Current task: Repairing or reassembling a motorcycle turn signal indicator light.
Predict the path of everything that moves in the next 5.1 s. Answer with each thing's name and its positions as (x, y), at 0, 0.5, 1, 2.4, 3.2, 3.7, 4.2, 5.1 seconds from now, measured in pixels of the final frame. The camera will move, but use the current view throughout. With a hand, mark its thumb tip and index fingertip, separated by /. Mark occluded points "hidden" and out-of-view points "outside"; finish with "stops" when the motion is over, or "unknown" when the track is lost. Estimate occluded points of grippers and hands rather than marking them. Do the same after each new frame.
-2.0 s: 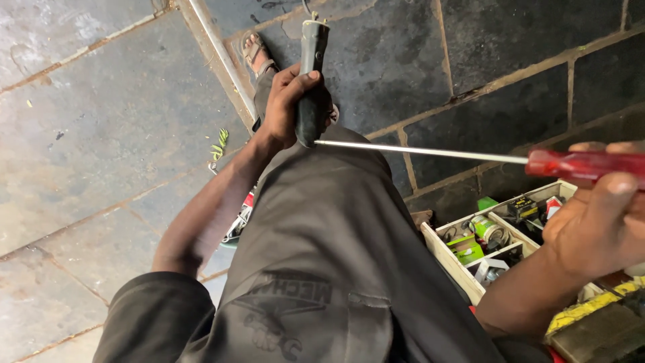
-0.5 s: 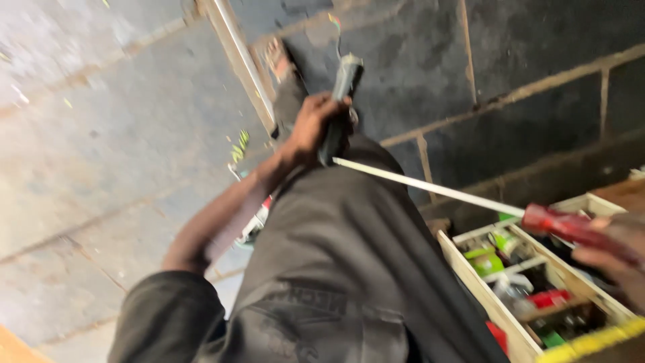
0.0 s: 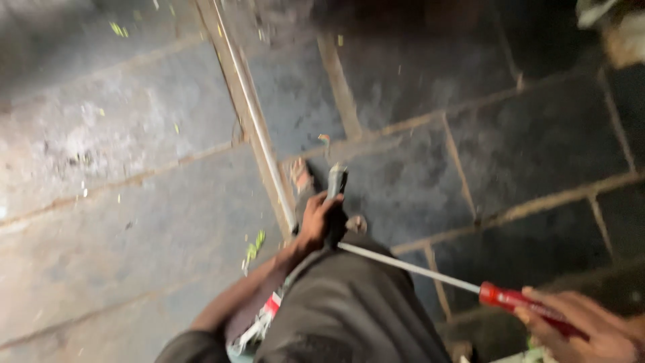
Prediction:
black turn signal indicator: (335, 205) (327, 158) (374, 118) outside outside outside outside outside
long red-handled screwdriver: (464, 285) (491, 246) hidden outside outside outside outside outside
left hand: (341, 198)/(340, 205) (328, 147)/(330, 153) (361, 96)/(379, 108) (435, 94)/(436, 102) (442, 72)/(440, 77) (432, 62)/(430, 66) (427, 72)/(422, 75) (432, 73)/(426, 75)
right hand: (541, 327)/(533, 302) (566, 268)/(572, 266) (509, 129)/(519, 110) outside outside outside outside outside

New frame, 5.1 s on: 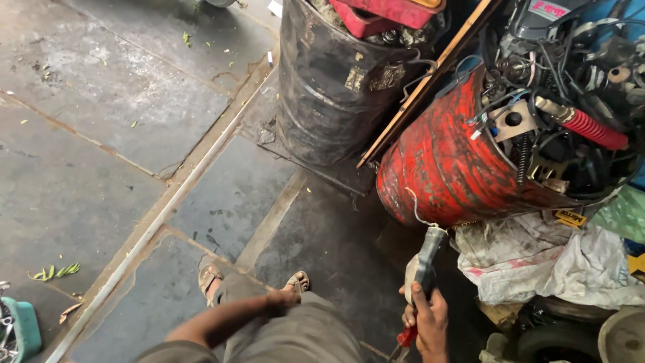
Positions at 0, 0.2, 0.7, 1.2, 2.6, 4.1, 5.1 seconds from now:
black turn signal indicator: (423, 267) (424, 266) (418, 268) (418, 263) (413, 261) outside outside
long red-handled screwdriver: (404, 340) (404, 337) (399, 340) (397, 335) (393, 333) (123, 257) outside
left hand: (301, 298)/(299, 293) (299, 299)/(296, 296) (303, 296)/(301, 295) (296, 299)/(295, 300) (293, 297)/(290, 295) outside outside
right hand: (417, 283)/(410, 288) (416, 282)/(409, 286) (413, 283)/(408, 288) (410, 279)/(406, 283) (405, 277)/(400, 280) (100, 250)/(110, 249) outside

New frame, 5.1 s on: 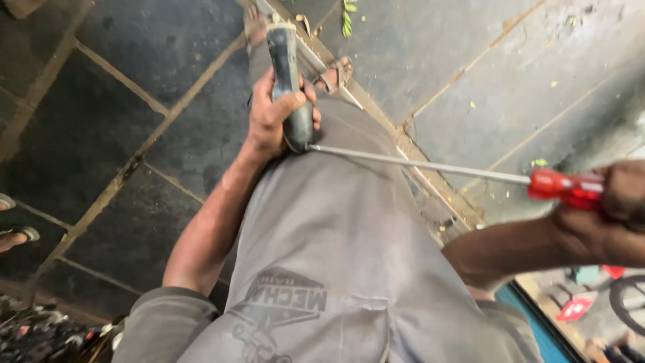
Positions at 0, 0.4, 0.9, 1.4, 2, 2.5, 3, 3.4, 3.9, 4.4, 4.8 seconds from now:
black turn signal indicator: (289, 89) (258, 28) outside outside outside outside outside outside outside outside outside
long red-handled screwdriver: (494, 175) (482, 141) (489, 48) (510, 25) (446, 38) (405, 33) (385, 22) (396, 32) (401, 34) (376, 23) (314, 5)
left hand: (300, 99)/(300, 83) (267, 40)/(272, 23) outside outside outside outside outside outside outside outside outside
right hand: (609, 169)/(620, 207) (631, 149)/(644, 177) outside (628, 91)/outside (547, 72)/(561, 23) (477, 73)/(483, 36) (469, 59)/outside (481, 69)/(484, 14) (505, 64)/(507, 12) (489, 45)/outside (428, 39)/outside

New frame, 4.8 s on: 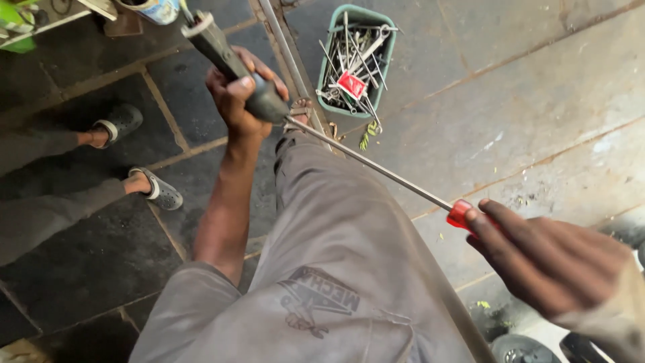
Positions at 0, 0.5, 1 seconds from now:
black turn signal indicator: (240, 73) (278, 84) (310, 83)
long red-handled screwdriver: (428, 196) (439, 186) (478, 212)
left hand: (249, 80)/(251, 66) (284, 94)/(286, 81) (317, 90)/(322, 80)
right hand: (484, 237)/(475, 210) (531, 234)/(487, 206) (531, 264)/(535, 229)

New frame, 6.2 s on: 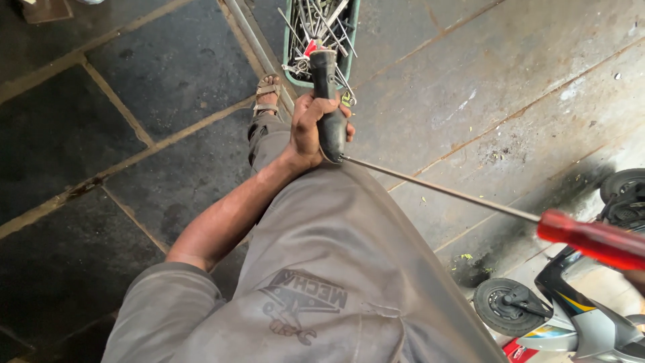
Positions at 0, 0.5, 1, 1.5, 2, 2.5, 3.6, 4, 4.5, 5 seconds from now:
black turn signal indicator: (328, 106) (304, 100) (303, 100) (300, 97) (301, 96) (303, 96) (318, 97) (348, 111) (356, 115) (355, 80)
long red-handled screwdriver: hidden (515, 146) (512, 129) (515, 126) (518, 114) (522, 119) (568, 107) (415, 74) (368, 102) (340, 60)
left hand: (332, 102)/(339, 104) (304, 96)/(313, 89) (301, 93)/(311, 89) (298, 91)/(308, 87) (299, 89)/(309, 87) (301, 91)/(312, 87) (313, 92)/(326, 89) (346, 112)/(353, 112) (357, 122)/(364, 111) (366, 83)/(369, 76)

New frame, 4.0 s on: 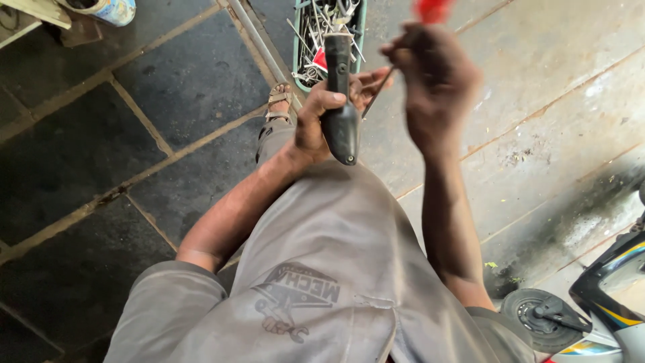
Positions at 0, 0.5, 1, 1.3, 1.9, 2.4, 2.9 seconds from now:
black turn signal indicator: (341, 99) (350, 103) (350, 70) (349, 53) (351, 51) (350, 56) (339, 59)
long red-handled screwdriver: (403, 55) (361, 90) (333, 51) (321, 45) (323, 30) (326, 25) (315, 38)
left hand: (338, 99)/(346, 100) (351, 110)/(358, 99) (360, 72)/(363, 66) (363, 49)/(353, 47) (367, 38)/(357, 35) (363, 38)/(353, 37) (348, 30)/(344, 50)
right hand: (404, 50)/(408, 28) (362, 50)/(356, 38) (381, 88)/(360, 75) (375, 92)/(354, 87) (364, 88)/(339, 84) (365, 93)/(338, 98) (368, 101)/(343, 108)

